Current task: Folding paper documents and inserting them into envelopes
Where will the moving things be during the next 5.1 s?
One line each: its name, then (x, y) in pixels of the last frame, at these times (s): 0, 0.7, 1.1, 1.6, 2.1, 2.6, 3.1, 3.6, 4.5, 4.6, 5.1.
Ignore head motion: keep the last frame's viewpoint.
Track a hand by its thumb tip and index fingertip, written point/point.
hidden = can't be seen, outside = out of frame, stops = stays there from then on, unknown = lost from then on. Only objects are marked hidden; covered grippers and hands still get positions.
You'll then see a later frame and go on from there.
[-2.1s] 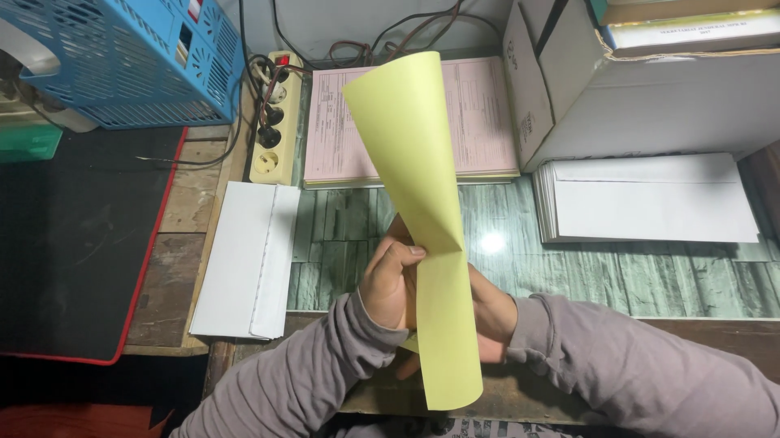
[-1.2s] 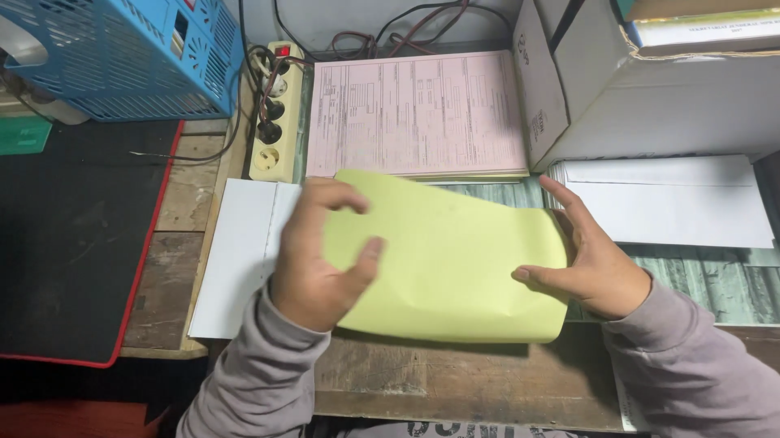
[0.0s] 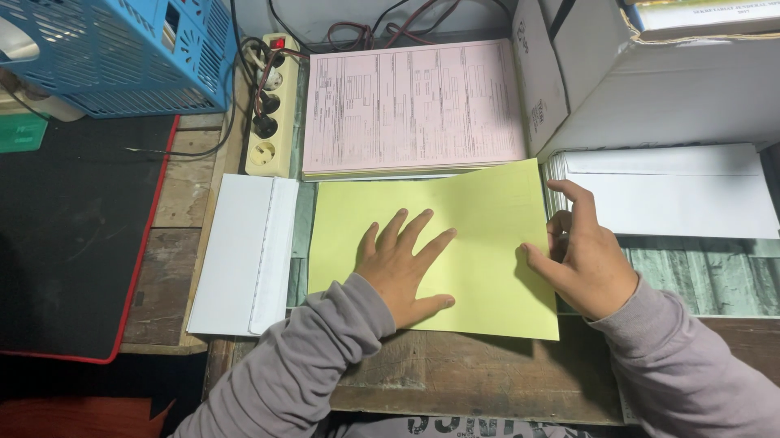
yellow paper form: (433, 253) (434, 268) (430, 268) (417, 262) stops
left hand: (452, 300)/(452, 233) (468, 311)/(462, 245) (480, 313)/(481, 244) (413, 280)/(442, 217) (430, 254)/(440, 212) (440, 291)/(432, 217) (456, 292)/(448, 214) (463, 300)/(450, 218) (458, 301)/(446, 217) stops
right hand: (526, 249)/(551, 188) (529, 242)/(552, 196) (513, 244)/(534, 221) (481, 273)/(476, 251) (474, 286)/(456, 269) (473, 290)/(461, 248) (470, 306)/(453, 244) (469, 307)/(457, 240) stops

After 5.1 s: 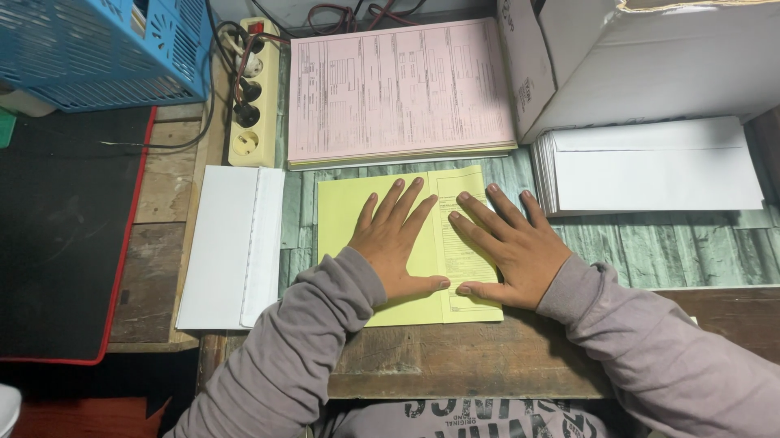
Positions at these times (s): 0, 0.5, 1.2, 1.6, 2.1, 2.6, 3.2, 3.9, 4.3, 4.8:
yellow paper form: (414, 249) (414, 248) (414, 249) (410, 248) (415, 250) (410, 250) (411, 249) (432, 217) (439, 232) (439, 236)
left hand: (450, 285)/(435, 200) (449, 286)/(435, 199) (455, 296)/(434, 197) (456, 294)/(432, 193) (454, 292)/(434, 193) (454, 296)/(430, 193) (456, 298)/(427, 191) (399, 209)/(329, 115) (219, 151)/(300, 125) (455, 281)/(450, 215)
right hand: (460, 291)/(450, 216) (460, 292)/(450, 216) (458, 294)/(450, 216) (476, 370)/(470, 273) (448, 285)/(473, 207) (474, 388)/(478, 301) (466, 241)/(473, 177) (506, 220)/(506, 207) (498, 254)/(499, 235) (532, 232)/(486, 230)

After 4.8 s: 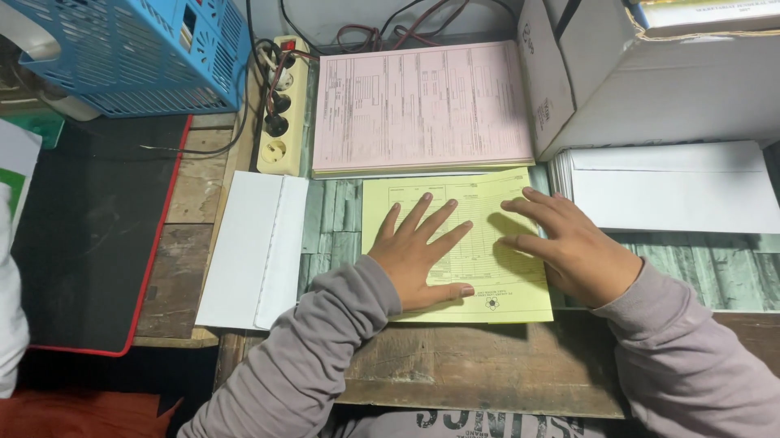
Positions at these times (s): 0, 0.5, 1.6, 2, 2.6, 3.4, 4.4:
yellow paper form: (456, 247) (457, 255) (445, 259) stops
left hand: (471, 291)/(467, 227) (479, 308)/(468, 254) (457, 280)/(449, 203) (465, 290)/(455, 208) (466, 284)/(456, 208) (468, 308)/(461, 209) (468, 315)/(459, 212)
right hand: (548, 247)/(502, 243) (500, 245)/(500, 201) (468, 296)/(460, 227) (469, 303)/(466, 226) (488, 312)/(483, 227) (497, 332)/(483, 252) (470, 252)/(477, 198)

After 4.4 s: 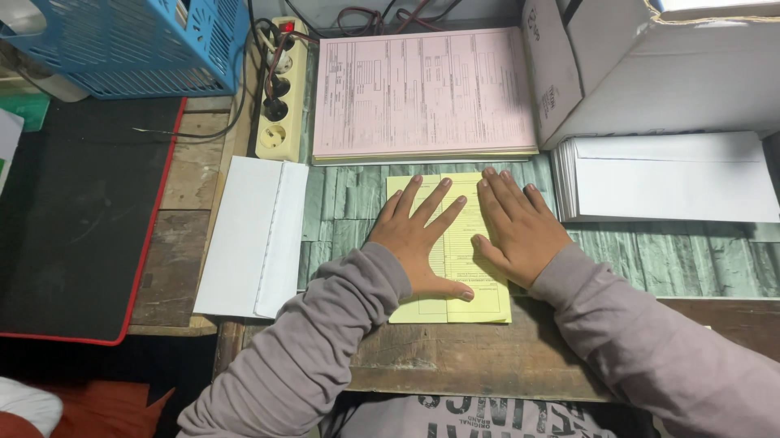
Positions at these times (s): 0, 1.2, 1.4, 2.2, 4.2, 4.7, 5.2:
white envelope: (676, 176) (676, 176) (676, 176) (668, 177) (734, 287) (714, 225) (691, 155)
right hand: (473, 239)/(480, 185) (472, 319)/(464, 278) (522, 313)/(515, 288) (720, 235)/(700, 182) (684, 433)/(698, 368) unknown

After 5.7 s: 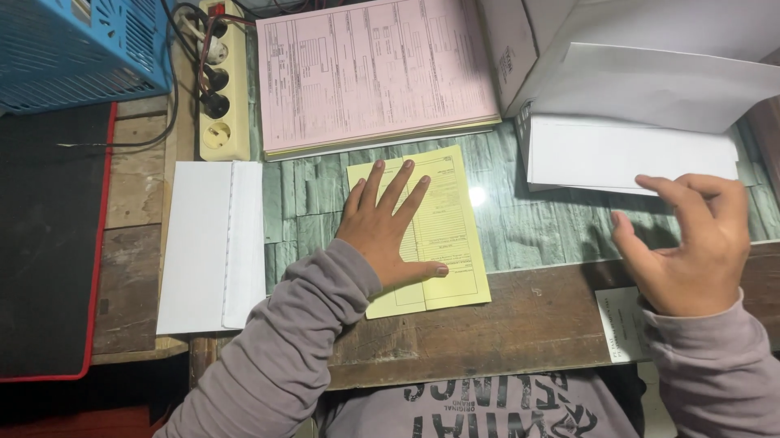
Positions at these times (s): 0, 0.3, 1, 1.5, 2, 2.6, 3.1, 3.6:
white envelope: (658, 88) (657, 83) (541, 207) (540, 223) (543, 227) (577, 280) (620, 230) (668, 174)
right hand: (629, 203)/(658, 169) (721, 99)/(732, 101) (558, 259)/(554, 212) (595, 198)/(580, 173) (571, 204)/(568, 200) (615, 258)/(630, 272) unknown

